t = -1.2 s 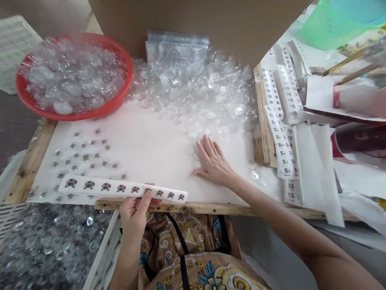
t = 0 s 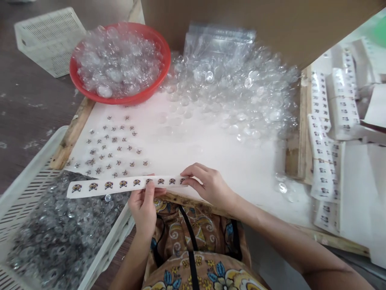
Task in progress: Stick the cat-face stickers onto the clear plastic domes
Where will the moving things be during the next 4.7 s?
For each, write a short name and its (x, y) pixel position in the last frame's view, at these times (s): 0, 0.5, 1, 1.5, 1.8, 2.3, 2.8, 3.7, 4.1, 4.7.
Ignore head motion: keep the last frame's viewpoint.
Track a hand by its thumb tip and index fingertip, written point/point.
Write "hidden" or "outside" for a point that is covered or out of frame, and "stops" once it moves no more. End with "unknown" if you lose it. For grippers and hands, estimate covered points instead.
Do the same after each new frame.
cat-face sticker: (183, 180) (182, 177) (199, 146) (195, 150) (170, 158) stops
cat-face sticker: (172, 181) (173, 180) (171, 179) (172, 180) (172, 180) (170, 179) (177, 166) (179, 169) stops
cat-face sticker: (161, 181) (161, 182) (160, 180) (161, 182) (160, 182) (160, 180) (158, 179) (161, 180) (160, 180) (176, 138)
cat-face sticker: (93, 187) (93, 195) (94, 194) (95, 191) (94, 192) (95, 195) (93, 195) (96, 191) stops
cat-face sticker: (77, 188) (76, 198) (79, 198) (80, 194) (79, 195) (78, 198) (78, 199) (80, 194) stops
left hand: (152, 183)/(153, 177) (152, 183)/(153, 179) (150, 183)/(154, 182) (151, 183)/(155, 182) (151, 184)/(155, 181) (150, 183)/(154, 180) (149, 183)/(152, 181) (152, 183)/(155, 183) (152, 182)/(156, 179) (151, 183)/(157, 185)
right hand: (185, 177)/(182, 179) (183, 173)/(180, 175) (199, 146)/(203, 148) (198, 149)/(198, 150) (180, 149)/(177, 146) (168, 175)/(167, 178) (177, 159)/(178, 163) (180, 156)/(178, 155) (161, 176)/(160, 180) (178, 136)/(181, 136)

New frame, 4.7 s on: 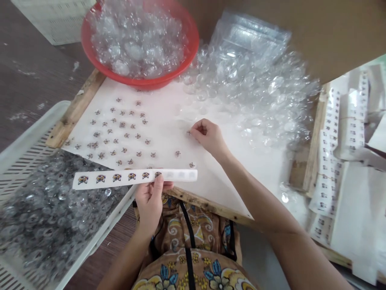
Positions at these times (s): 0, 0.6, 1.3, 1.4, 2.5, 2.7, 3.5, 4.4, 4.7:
white sticker backing strip: (136, 176) (138, 175) (141, 175) (141, 176) (129, 178) (127, 178) (127, 178) (157, 172) (159, 173)
cat-face sticker: (189, 132) (187, 150) hidden hidden hidden hidden hidden hidden hidden
cat-face sticker: (158, 174) (160, 174) (173, 130) (167, 131) hidden hidden hidden hidden hidden
cat-face sticker: (145, 175) (148, 174) (149, 174) (149, 175) (136, 177) (124, 178) (132, 177) (167, 171) (171, 172)
cat-face sticker: (131, 176) (135, 175) (135, 175) (136, 176) (122, 179) (112, 179) (118, 178) (156, 171) (158, 171)
cat-face sticker: (117, 177) (120, 176) (121, 174) (121, 176) (107, 181) (99, 182) (104, 179) (144, 170) (146, 171)
cat-face sticker: (100, 178) (103, 177) (106, 175) (105, 176) (91, 184) (86, 184) (88, 180) (129, 171) (131, 170)
cat-face sticker: (83, 180) (85, 177) (88, 175) (88, 176) (72, 188) (74, 186) (70, 181) (112, 171) (115, 169)
left hand: (162, 176)/(165, 179) (163, 176)/(166, 177) (152, 178)/(164, 174) (153, 178)/(164, 174) (143, 178)/(154, 176) (132, 177)/(141, 174) (138, 178)/(147, 175) (158, 174)/(161, 165) (160, 175)/(163, 166)
right hand: (192, 130)/(195, 131) (190, 147)/(186, 144) (175, 132)/(177, 134) (170, 128)/(173, 129) (170, 166)/(160, 140) (155, 158)/(142, 141) (191, 143)/(190, 136) (170, 169)/(167, 170) (176, 173)/(173, 176)

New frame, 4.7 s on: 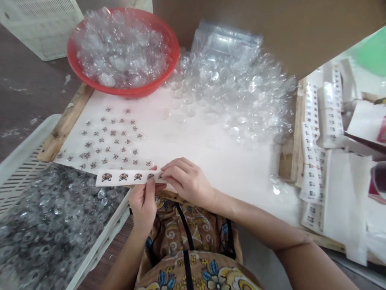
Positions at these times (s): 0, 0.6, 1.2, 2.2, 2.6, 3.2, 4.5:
cat-face sticker: (161, 176) (213, 143) (163, 167) stops
cat-face sticker: (150, 176) (147, 177) (150, 177) (173, 139) (167, 144) (170, 145) (167, 149)
cat-face sticker: (107, 177) (104, 177) (109, 174) (112, 172) stops
left hand: (152, 180)/(155, 170) (149, 181)/(153, 171) (151, 181)/(157, 175) (161, 183)/(161, 176) stops
right hand: (166, 176)/(163, 179) (215, 142)/(218, 143) (169, 157)/(165, 155) (176, 137)/(178, 137) (170, 144)/(168, 142) (173, 143)/(171, 143) (187, 140)/(183, 141)

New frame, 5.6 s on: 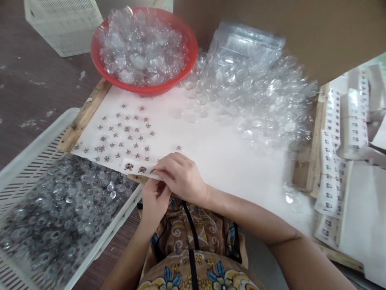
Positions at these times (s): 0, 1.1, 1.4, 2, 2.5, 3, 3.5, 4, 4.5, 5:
cat-face sticker: (152, 172) (189, 148) hidden hidden hidden hidden hidden hidden hidden hidden
cat-face sticker: (142, 169) (142, 166) (143, 166) (142, 166) (144, 165) (143, 168) (198, 131) (196, 140) (175, 135) (177, 138)
cat-face sticker: (128, 167) (130, 163) (131, 162) (130, 163) (131, 162) (131, 166) (132, 162) (131, 161) (133, 162) (140, 159)
left hand: (171, 182)/(168, 186) (176, 180)/(174, 179) (175, 180)/(174, 180) (176, 180)/(174, 179) (176, 181)/(174, 180) (172, 182)/(169, 187) (175, 180)/(174, 180) (175, 180)/(174, 181) (176, 180)/(174, 182) (175, 181)/(171, 188)
right hand: (157, 169)/(156, 175) (190, 147)/(189, 143) (187, 129)/(184, 123) (200, 139)/(197, 132) (206, 154)/(204, 147) (144, 168)/(146, 167) (196, 136)/(200, 138) (199, 141)/(200, 142) (172, 141)/(167, 134) (147, 157)/(150, 159)

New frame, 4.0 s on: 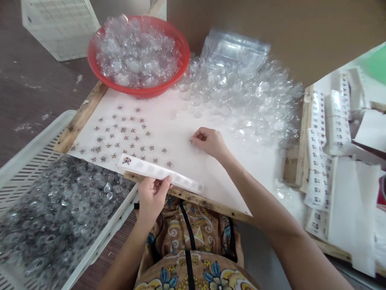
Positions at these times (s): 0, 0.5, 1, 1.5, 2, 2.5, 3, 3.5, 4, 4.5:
white sticker backing strip: (160, 173) (161, 174) (162, 176) (160, 172) (160, 172) (158, 181) (158, 184) (156, 183) (156, 180) (158, 178)
cat-face sticker: (191, 140) (170, 135) (172, 138) (174, 141) (174, 141) (174, 141) hidden hidden hidden hidden
cat-face sticker: (127, 160) (128, 161) (135, 156) (202, 150) (197, 149) hidden hidden hidden hidden hidden
left hand: (170, 178)/(169, 179) (170, 178)/(169, 180) (170, 178)/(166, 186) (171, 178)/(170, 178) (171, 178)/(170, 179) (170, 185)/(171, 184) (168, 186)/(169, 184) (167, 185)/(168, 182) (169, 184)/(168, 179) (170, 182)/(169, 178)
right hand: (193, 140)/(194, 141) (167, 140)/(162, 134) (141, 154)/(144, 157) (203, 150)/(207, 153) (196, 150)/(197, 143) (174, 180)/(171, 143) (101, 166)/(94, 138) (170, 111)/(174, 96) (205, 131)/(200, 123) (193, 149)/(193, 137)

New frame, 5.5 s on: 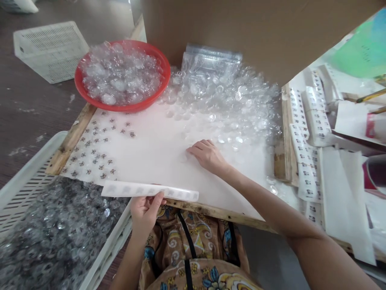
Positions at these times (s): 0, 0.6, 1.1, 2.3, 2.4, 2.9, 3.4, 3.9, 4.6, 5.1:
right hand: (192, 150)/(186, 153) (191, 142)/(188, 138) (191, 141)/(190, 138) (186, 132)/(182, 131) (186, 132)/(180, 132) (191, 126)/(187, 126) (180, 122)/(175, 117) (180, 125)/(177, 122) (175, 124)/(170, 122) (170, 120)/(166, 116)

